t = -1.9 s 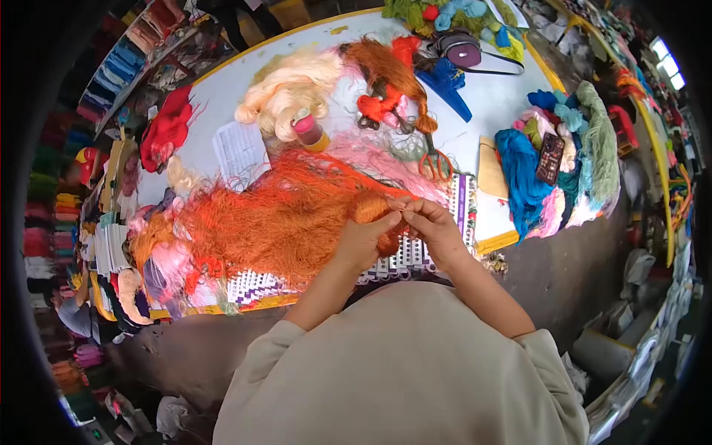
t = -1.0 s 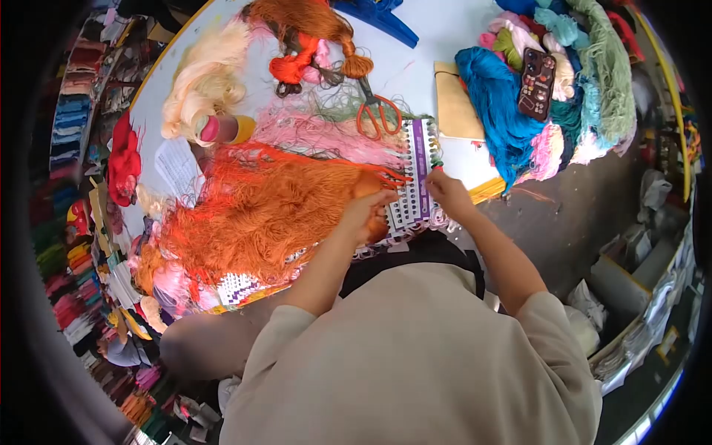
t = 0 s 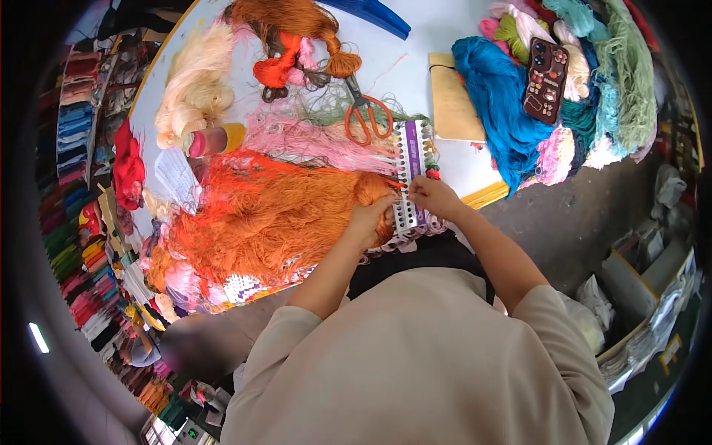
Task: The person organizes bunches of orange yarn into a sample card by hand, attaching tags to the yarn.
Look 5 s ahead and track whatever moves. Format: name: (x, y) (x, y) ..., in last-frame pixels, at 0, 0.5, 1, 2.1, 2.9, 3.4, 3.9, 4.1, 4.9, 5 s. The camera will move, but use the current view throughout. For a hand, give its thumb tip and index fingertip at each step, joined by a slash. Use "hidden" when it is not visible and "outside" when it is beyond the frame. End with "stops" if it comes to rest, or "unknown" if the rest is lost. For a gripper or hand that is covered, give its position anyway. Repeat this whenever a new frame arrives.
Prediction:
rust-orange yarn hank: (300, 217) (279, 233) (176, 275) outside (245, 431) (240, 424) (257, 424) (255, 425) (264, 392) (262, 400)
left hand: (394, 198)/(399, 200) (367, 201)/(365, 203) (118, 315)/(119, 307) (241, 430)/(243, 429) (254, 405)/(271, 400) (231, 416)/(211, 418) (269, 397)/(283, 392) (258, 393)/(268, 397) (295, 367)/(290, 365) (274, 385)/(270, 384)
right hand: (410, 198)/(414, 195) (408, 193)/(411, 195) (406, 194)/(408, 196) (259, 409)/(240, 407) (243, 398)/(239, 399) (254, 372)/(248, 370) (264, 387)/(262, 384) (260, 384)/(254, 382) (270, 363)/(277, 355) (272, 357)/(277, 351)

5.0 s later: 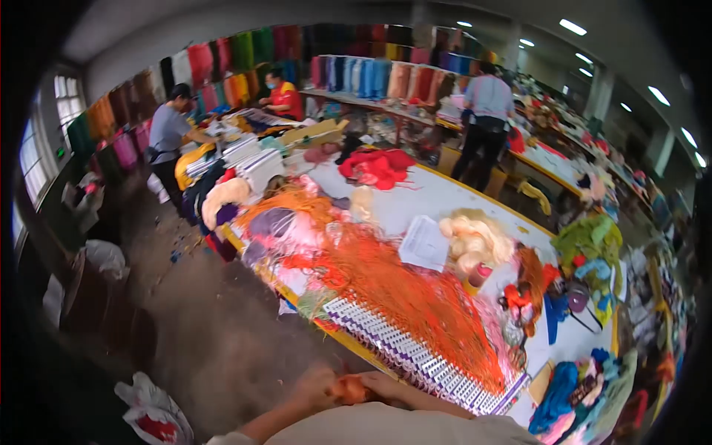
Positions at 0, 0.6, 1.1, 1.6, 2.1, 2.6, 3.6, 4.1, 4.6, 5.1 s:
rust-orange yarn hank: (350, 389) (381, 381) (376, 391) (436, 411) (557, 310) (555, 271) (543, 275) stops
bright orange yarn hank: (291, 205) (291, 205) (291, 205) (291, 205) (291, 205) (291, 205) (291, 205) (291, 205) (284, 214) (308, 195)
left hand: (335, 393)/(334, 387) (373, 408)/(371, 397) (403, 400)/(413, 392) (490, 383)/(498, 383) (411, 348)/(408, 345) (372, 418)/(367, 419) (291, 407)/(293, 408) (213, 404)/(217, 410) (207, 318)/(212, 322) (225, 306)/(228, 310)
right hand: (358, 379)/(352, 380) (421, 359)/(420, 349) (411, 423)/(395, 387) (512, 406)/(493, 374) (601, 267)/(603, 252) (548, 270)/(552, 260) (484, 306)/(489, 297) (339, 263)/(346, 250) (303, 204)/(303, 195) (310, 168)/(310, 169)

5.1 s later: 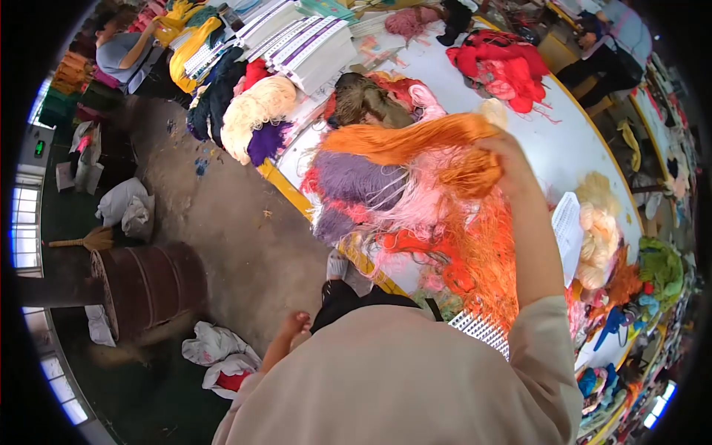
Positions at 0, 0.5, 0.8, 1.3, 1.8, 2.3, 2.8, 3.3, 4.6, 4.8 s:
bright orange yarn hank: (434, 142) (535, 180) (409, 151) (426, 161) stops
thin orange yarn skein: hidden hidden hidden hidden (523, 117) (404, 186) (441, 231) (410, 208) (403, 213) (404, 210)
left hand: (305, 314)/(309, 315) (311, 252)/(314, 254) (312, 226)/(314, 225) (304, 221)/(306, 219) (301, 193)/(304, 193) (374, 148)/(391, 121) (431, 230)/(441, 219) (399, 204)/(411, 188) (320, 133)/(326, 129) (389, 218)/(388, 214)
right hand: (485, 142)/(478, 136) (551, 137)/(531, 126) (426, 128)/(427, 128) (381, 147)/(380, 142) (611, 83)/(609, 89) (436, 165)/(431, 149) (448, 239)/(453, 222) (419, 217)/(426, 213) (422, 218)/(421, 217) (413, 215)/(412, 215)

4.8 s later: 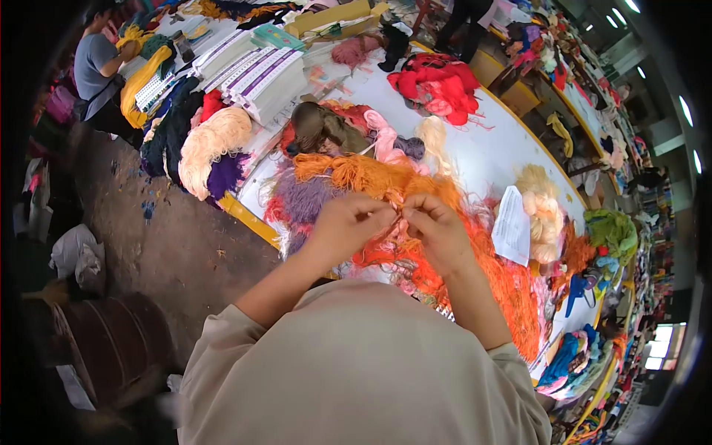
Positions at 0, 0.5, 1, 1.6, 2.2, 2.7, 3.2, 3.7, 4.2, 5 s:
thin orange yarn skein: (399, 209) (397, 212) (403, 215) (410, 199) (406, 203) (402, 205) (401, 211) (392, 214) (403, 212) (405, 214)
left hand: (389, 217)/(384, 216) (392, 217)/(388, 221) (377, 205)/(385, 207) (374, 191)/(380, 200) (399, 212)/(398, 213) (390, 204)/(394, 208) (389, 207)/(389, 216) (382, 202)/(381, 216) (394, 221)/(397, 211) (391, 218)/(392, 213)
right hand: (408, 211)/(407, 212) (408, 215)/(405, 218) (436, 203)/(413, 197) (442, 193)/(437, 191) (419, 209)/(421, 195) (413, 211)/(417, 202) (411, 211)/(414, 198) (404, 218)/(406, 207) (410, 213)/(412, 214) (423, 207)/(424, 205)

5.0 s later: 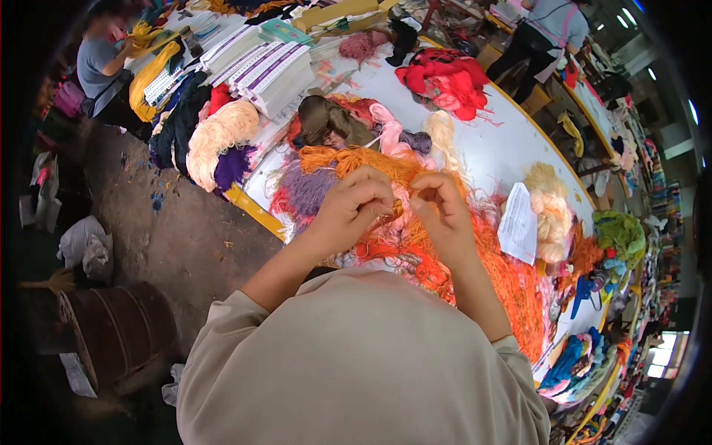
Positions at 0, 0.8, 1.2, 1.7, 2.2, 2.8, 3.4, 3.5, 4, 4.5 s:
thin orange yarn skein: (400, 205) (403, 207) (405, 208) (404, 208) (392, 201) (418, 199) (431, 195) (413, 203) (412, 217) (401, 218)
left hand: (387, 209)/(387, 204) (390, 212)/(389, 207) (396, 214)/(393, 208) (392, 206)/(392, 202) (381, 197)/(381, 190) (340, 203)/(342, 199) (388, 211)/(386, 222) (388, 210)/(387, 219) (389, 209)/(391, 213) (389, 208)/(389, 219)
right hand: (419, 198)/(420, 196) (418, 202)/(420, 196) (408, 207)/(410, 203) (412, 203)/(411, 201) (394, 213)/(386, 202) (475, 192)/(474, 194) (445, 197)/(451, 177) (425, 213)/(424, 196) (410, 224)/(411, 210) (405, 223)/(410, 217)

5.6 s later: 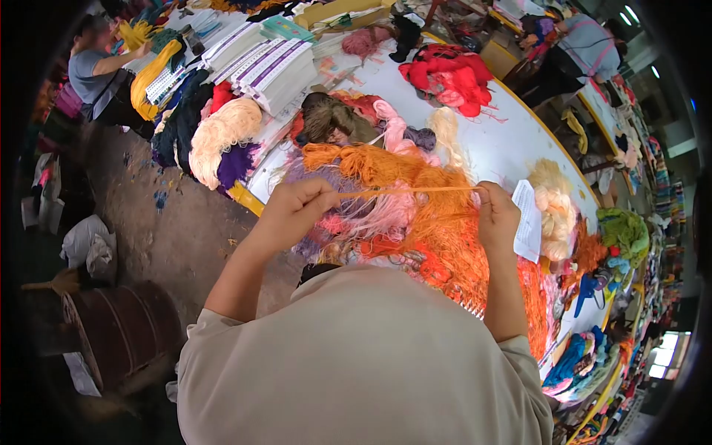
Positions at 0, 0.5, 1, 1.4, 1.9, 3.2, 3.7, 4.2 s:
thin orange yarn skein: (417, 190) (458, 185) (445, 194) (415, 203) (421, 191) (306, 196) (206, 181) (284, 153)
thin orange yarn skein: hidden hidden hidden hidden hidden hidden (361, 163) (516, 206)
left hand: (330, 200)/(334, 199) (325, 179)/(325, 180) (350, 170)/(364, 150) (417, 198)/(440, 188) (409, 180)/(420, 173) (221, 147)/(233, 145) (212, 176)/(224, 171) (276, 142)/(293, 137)
right hand: (481, 191)/(481, 187) (511, 191)/(503, 193) (507, 161)/(499, 159) (459, 166)/(465, 150) (428, 205)/(433, 205) (383, 252)/(380, 253) (367, 168)/(372, 161) (577, 217)/(590, 215)

